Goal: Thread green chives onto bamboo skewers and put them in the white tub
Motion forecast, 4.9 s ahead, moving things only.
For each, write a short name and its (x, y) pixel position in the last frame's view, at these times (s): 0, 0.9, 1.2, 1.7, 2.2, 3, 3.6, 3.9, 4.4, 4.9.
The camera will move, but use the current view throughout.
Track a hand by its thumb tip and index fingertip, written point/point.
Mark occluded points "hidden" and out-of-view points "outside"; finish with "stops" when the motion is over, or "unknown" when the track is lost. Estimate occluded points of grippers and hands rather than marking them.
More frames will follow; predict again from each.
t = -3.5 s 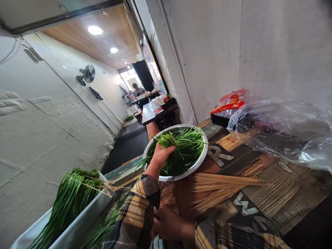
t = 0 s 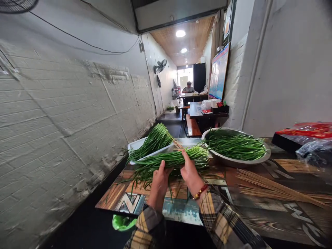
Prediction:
bunch of green chives: (171, 160) (171, 167) (171, 167) (171, 167) (166, 164) (165, 167) stops
bamboo skewer: hidden (204, 175) (210, 180) (220, 175) (209, 169) (205, 168) (205, 169) (207, 165) (199, 168) (201, 162)
green chive stalk: hidden hidden hidden hidden hidden hidden hidden hidden (186, 165) (193, 161)
left hand: (165, 160)/(170, 160) (157, 188)/(152, 193) (154, 192)/(151, 193) (169, 185)/(163, 169) (182, 166)/(180, 154) (188, 175)/(191, 168) (188, 172)/(189, 172) (188, 169)/(189, 170) (187, 165)/(189, 166) (196, 161)/(197, 162)
right hand: (181, 156)/(180, 148) (204, 176)/(204, 176) (211, 182)/(211, 180) (224, 182)/(219, 179) (211, 175)/(208, 171) (207, 169)/(202, 170) (208, 172)/(204, 173) (210, 170)/(205, 167) (200, 169)/(198, 168) (203, 166)/(198, 161)

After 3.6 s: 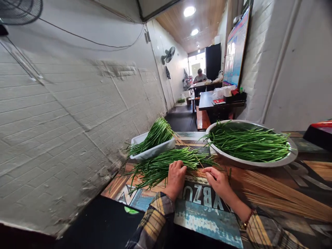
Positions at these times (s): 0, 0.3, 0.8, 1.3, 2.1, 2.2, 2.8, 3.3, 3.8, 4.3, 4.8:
bamboo skewer: (203, 168) (206, 164) (197, 167) (199, 161) hidden hidden (201, 166) stops
green chive stalk: hidden hidden (184, 163) (191, 158) (192, 162) stops
left hand: (186, 170)/(187, 169) (186, 166)/(188, 168) (184, 163)/(187, 164) (194, 160)/(196, 161) (195, 161)/(196, 163) stops
right hand: (206, 172)/(202, 173) (209, 170)/(205, 166) (198, 168)/(196, 167) (201, 166)/(197, 160) unknown

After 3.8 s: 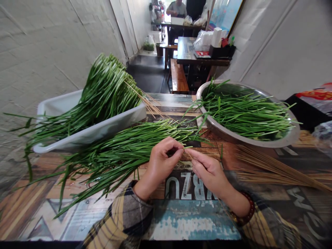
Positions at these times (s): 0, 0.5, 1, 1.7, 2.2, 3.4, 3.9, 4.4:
green chive stalk: (178, 149) (179, 150) (179, 150) (185, 154) (182, 155) (175, 163) stops
left hand: (182, 149)/(184, 154) (182, 150)/(184, 155) (183, 150)/(184, 155) (188, 154)/(188, 158) (186, 152)/(184, 162) (167, 132)/(170, 130) (174, 129)/(174, 130) (177, 127)/(172, 128)
right hand: (192, 162)/(183, 151) (192, 161)/(183, 151) (190, 159)/(185, 156) (187, 156)/(192, 156) (188, 157)/(188, 153) (183, 159)/(183, 156) stops

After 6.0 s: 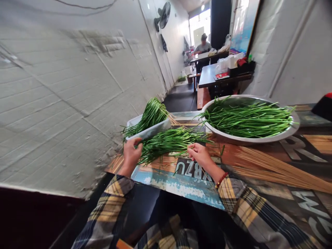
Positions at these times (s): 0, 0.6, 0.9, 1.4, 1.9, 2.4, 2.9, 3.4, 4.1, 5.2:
bamboo skewer: (189, 149) (193, 155) stops
green chive stalk: (180, 154) (184, 158) (186, 157) hidden hidden hidden hidden hidden hidden hidden
left hand: (142, 142)/(142, 142) (179, 147)/(182, 144) (182, 146)/(183, 148) (189, 153)/(191, 152) (189, 152)/(189, 152) (188, 151)/(189, 151) (188, 151)/(189, 151) (188, 152)/(189, 152) (188, 152)/(189, 152) (191, 155)/(191, 157)
right hand: (187, 149)/(188, 149) (191, 155)/(192, 154) (191, 154)/(192, 154) (192, 156)/(191, 155) (193, 156)/(189, 154) (193, 156)/(189, 153) (193, 156)/(188, 152) (193, 156)/(188, 152) (192, 156)/(188, 153) (192, 156)/(190, 149)

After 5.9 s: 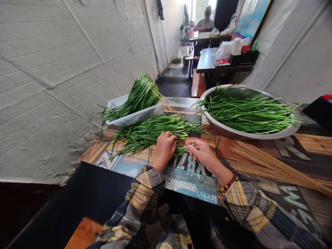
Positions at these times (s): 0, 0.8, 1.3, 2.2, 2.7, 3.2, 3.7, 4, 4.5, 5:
bamboo skewer: (192, 153) (187, 146) (186, 145) (187, 145) (187, 146) (188, 145) (188, 147) (187, 149) (187, 147) (187, 145)
left hand: (177, 141)/(178, 141) (177, 142)/(177, 144) (181, 144)/(183, 145) (181, 144)/(183, 144) (182, 145)/(183, 145) (184, 146)/(185, 148) (173, 138)/(176, 137) (177, 141)/(179, 140) (176, 140)/(177, 141) (181, 143)/(183, 144)
right hand: (186, 145)/(187, 146) (185, 148)/(185, 148) (186, 149)/(183, 146) (186, 148)/(183, 145) (186, 148)/(186, 141) (186, 148)/(187, 144) (185, 150)/(185, 147) (184, 153)/(183, 150) (185, 150)/(184, 147) (185, 148)/(183, 145)

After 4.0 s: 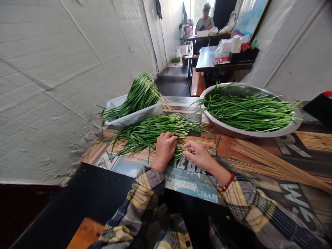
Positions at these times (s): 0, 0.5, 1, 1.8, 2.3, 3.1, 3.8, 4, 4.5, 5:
left hand: (177, 141)/(178, 139) (176, 140)/(177, 141) (180, 143)/(182, 144) (180, 143)/(182, 144) (180, 144)/(182, 144) (182, 145)/(183, 145) (174, 138)/(177, 138) (176, 141)/(178, 140) (178, 140)/(179, 141) (180, 141)/(181, 142)
right hand: (183, 153)/(183, 150) (184, 150)/(183, 147) (185, 148)/(183, 144) stops

